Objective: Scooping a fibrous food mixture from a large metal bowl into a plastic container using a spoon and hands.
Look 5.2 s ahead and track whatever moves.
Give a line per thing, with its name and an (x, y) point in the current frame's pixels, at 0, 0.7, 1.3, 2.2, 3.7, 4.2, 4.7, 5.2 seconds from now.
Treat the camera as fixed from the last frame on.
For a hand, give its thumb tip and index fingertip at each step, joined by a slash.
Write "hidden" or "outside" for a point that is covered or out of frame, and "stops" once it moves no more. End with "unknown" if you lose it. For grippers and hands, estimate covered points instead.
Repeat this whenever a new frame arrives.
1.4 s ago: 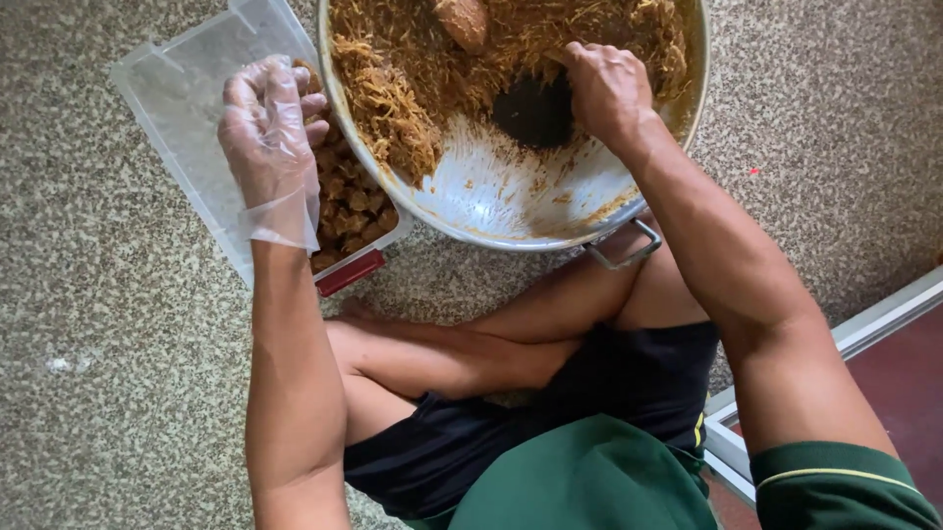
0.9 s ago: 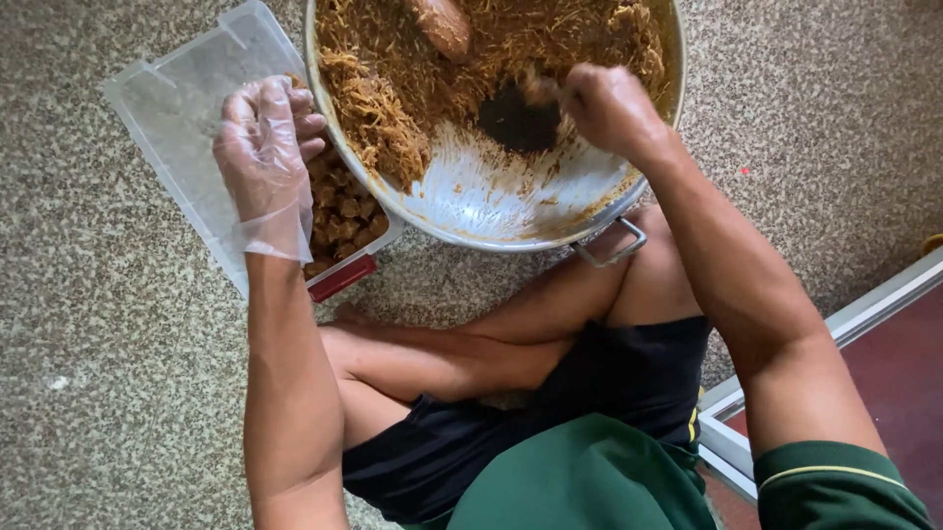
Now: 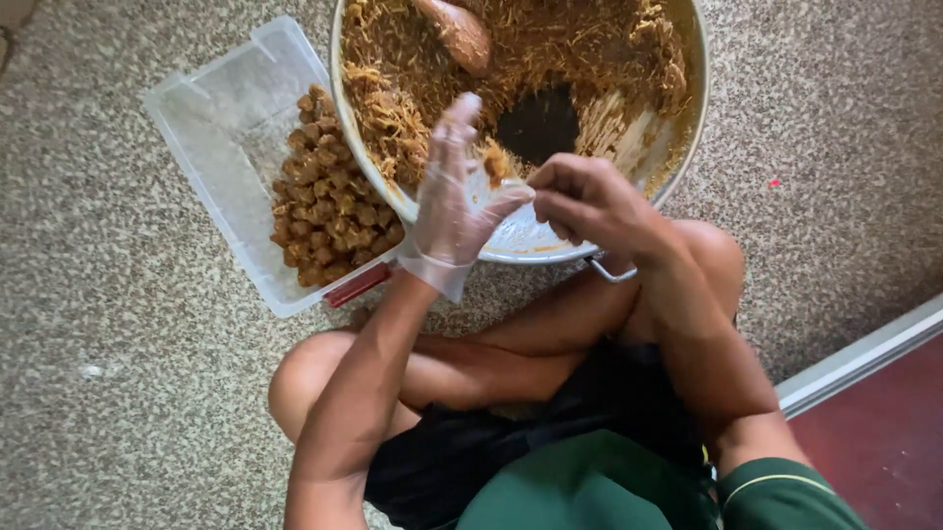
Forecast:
small metal spoon: (514, 181) (568, 134) (556, 81) (536, 175) (589, 129) stops
small lump of brown fibrous mixture: (497, 162) (450, 167) (412, 171) (501, 159) hidden hidden hidden (328, 106)
left hand: (537, 189)/(474, 97) (391, 107)/(433, 143) (409, 121)/(413, 93) (537, 171)/(516, 141) (496, 135)/(485, 126) (471, 118)/(485, 128) (303, 102)/(309, 122) (304, 90)/(330, 129)
right hand: (535, 208)/(526, 201) (583, 159)/(582, 161) (582, 95)/(576, 87) (556, 201)/(554, 198) (605, 157)/(597, 153) (610, 158)/(604, 151) (602, 161)/(601, 155) (603, 165)/(602, 159)

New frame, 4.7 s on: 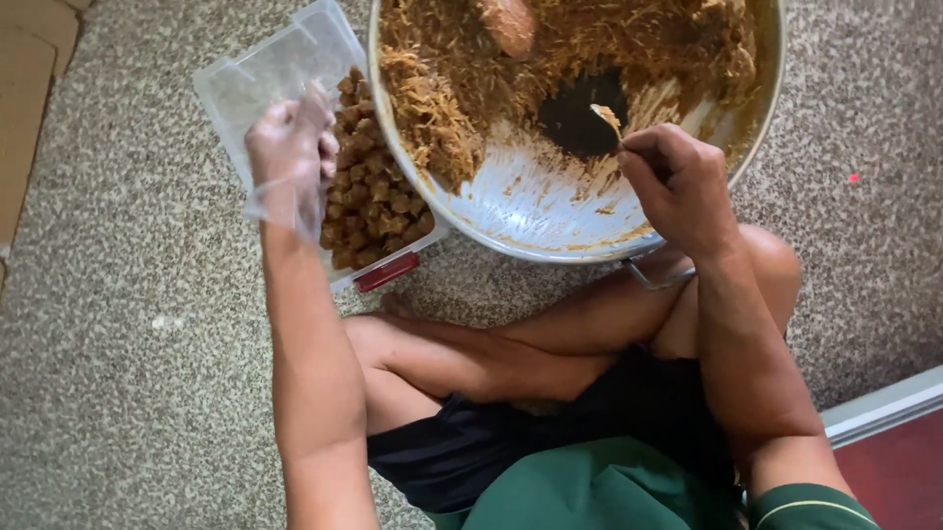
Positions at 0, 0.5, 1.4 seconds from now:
small metal spoon: (610, 122) (613, 127) (631, 59)
left hand: (320, 86)/(328, 106) (327, 72)/(351, 112) (323, 97)/(332, 91)
right hand: (626, 159)/(625, 153) (626, 163)/(626, 156) (659, 76)/(657, 69)

